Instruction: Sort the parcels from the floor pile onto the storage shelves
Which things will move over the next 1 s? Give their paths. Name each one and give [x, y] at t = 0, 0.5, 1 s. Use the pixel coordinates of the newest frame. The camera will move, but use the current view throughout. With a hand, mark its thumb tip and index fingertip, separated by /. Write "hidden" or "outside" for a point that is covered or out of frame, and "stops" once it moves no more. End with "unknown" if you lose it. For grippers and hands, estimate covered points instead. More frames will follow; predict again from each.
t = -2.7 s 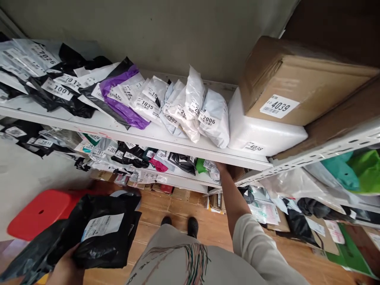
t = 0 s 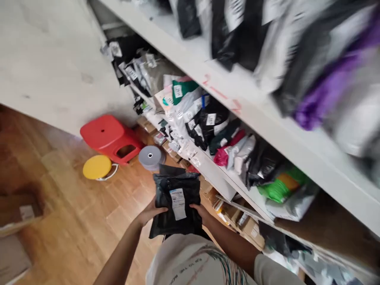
bundle of black and grey mailer bags: [177, 203] [208, 172] [207, 157]
left hand: [167, 208]/[167, 194] [199, 179]/[200, 168] [198, 157]/[196, 154]
right hand: [190, 206]/[188, 204] [208, 180]/[204, 182] [209, 167]/[216, 166]

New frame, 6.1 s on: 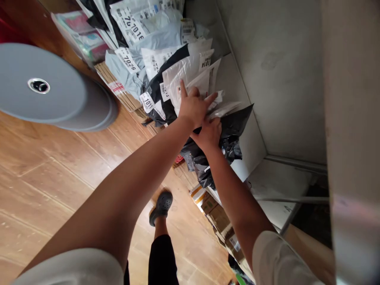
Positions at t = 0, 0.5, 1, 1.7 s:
white mailer with red printed text: [226, 110] [214, 126] [216, 124] [214, 136]
left hand: [208, 110]/[213, 98] [201, 115]/[202, 117] [207, 124]/[204, 116] [201, 125]/[205, 125]
right hand: [191, 129]/[203, 119] [209, 135]/[214, 138] [182, 154]/[191, 140] [209, 153]/[211, 146]

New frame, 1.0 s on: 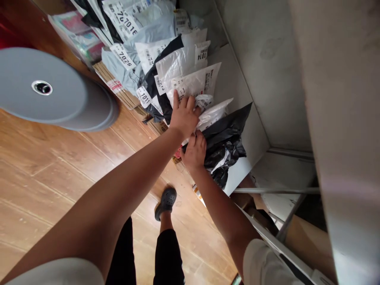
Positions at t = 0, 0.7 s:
white mailer with red printed text: [213, 116] [212, 128]
left hand: [203, 117]/[201, 109] [198, 117]/[202, 117]
right hand: [181, 148]/[189, 133] [207, 146]/[209, 138]

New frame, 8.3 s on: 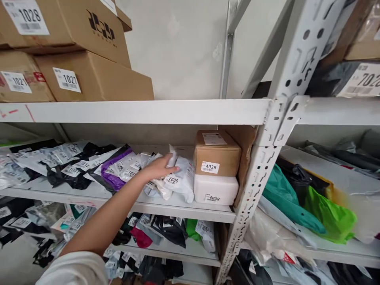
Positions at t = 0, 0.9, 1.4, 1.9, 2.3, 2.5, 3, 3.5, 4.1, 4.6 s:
white mailer with red printed text: hidden [186, 178] [172, 173] [175, 172] [175, 171] [174, 168] [178, 169] stops
pale blue mailer labelled 2006: [182, 179] [182, 179] [182, 179] [172, 172] [172, 174] [171, 171] [174, 171] [176, 172] [177, 166] [175, 174]

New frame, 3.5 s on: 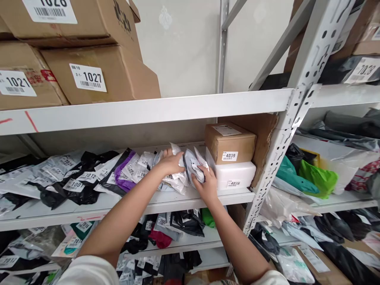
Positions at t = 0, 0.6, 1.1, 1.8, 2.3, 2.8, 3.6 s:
white mailer with red printed text: [201, 162] [202, 163] [201, 163] [200, 162] [203, 161] [190, 167] [209, 170]
left hand: [186, 168]/[186, 152] [196, 176]/[199, 164] [183, 177]/[181, 163] [167, 163]/[163, 154] [161, 159]/[164, 151] [175, 150]/[174, 142] [206, 186]/[208, 160]
right hand: [194, 175]/[198, 167] [198, 177]/[198, 166] [195, 179]/[199, 167] [194, 181]/[198, 166] [196, 180]/[201, 165] [185, 191]/[178, 172] [212, 169]/[211, 165]

